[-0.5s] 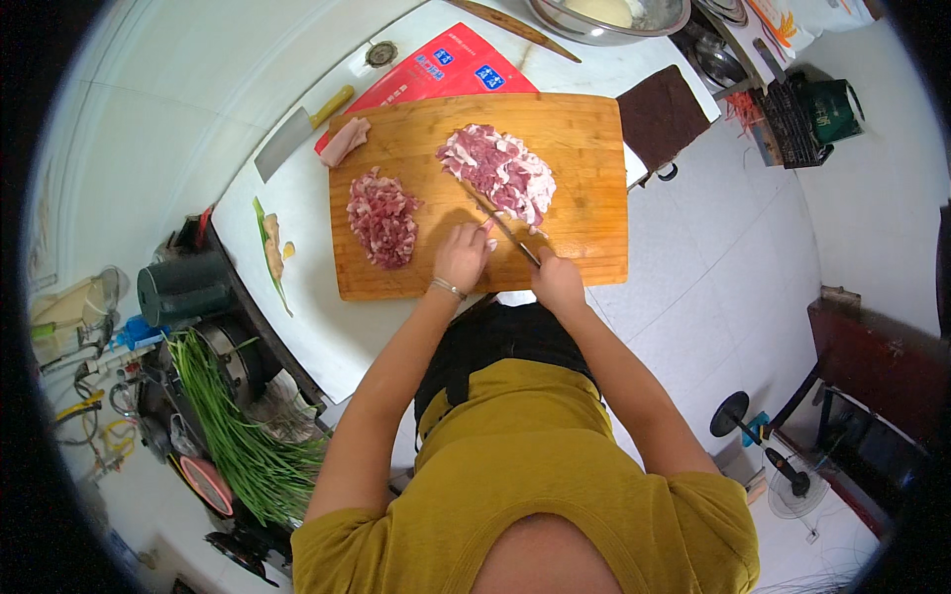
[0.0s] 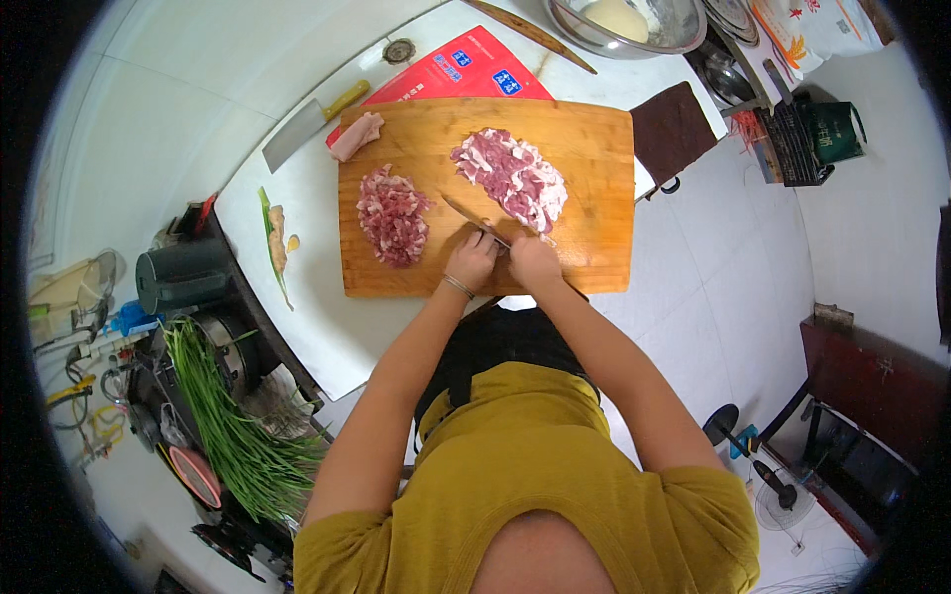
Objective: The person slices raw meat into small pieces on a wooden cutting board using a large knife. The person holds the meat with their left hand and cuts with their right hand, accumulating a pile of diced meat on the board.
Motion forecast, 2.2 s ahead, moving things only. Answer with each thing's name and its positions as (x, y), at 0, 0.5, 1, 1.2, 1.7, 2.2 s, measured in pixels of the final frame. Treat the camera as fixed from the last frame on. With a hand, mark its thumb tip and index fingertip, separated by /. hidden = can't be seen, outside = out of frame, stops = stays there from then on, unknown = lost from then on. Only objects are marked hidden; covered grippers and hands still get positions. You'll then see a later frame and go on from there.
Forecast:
large kitchen knife: (480, 224) (478, 220) (495, 229) (514, 246) (511, 242) (493, 239)
right hand: (519, 258)/(522, 247) (515, 256)/(519, 250) (532, 270)/(538, 260) (548, 283)/(551, 276) (546, 282)/(549, 274) (530, 276)/(534, 272)

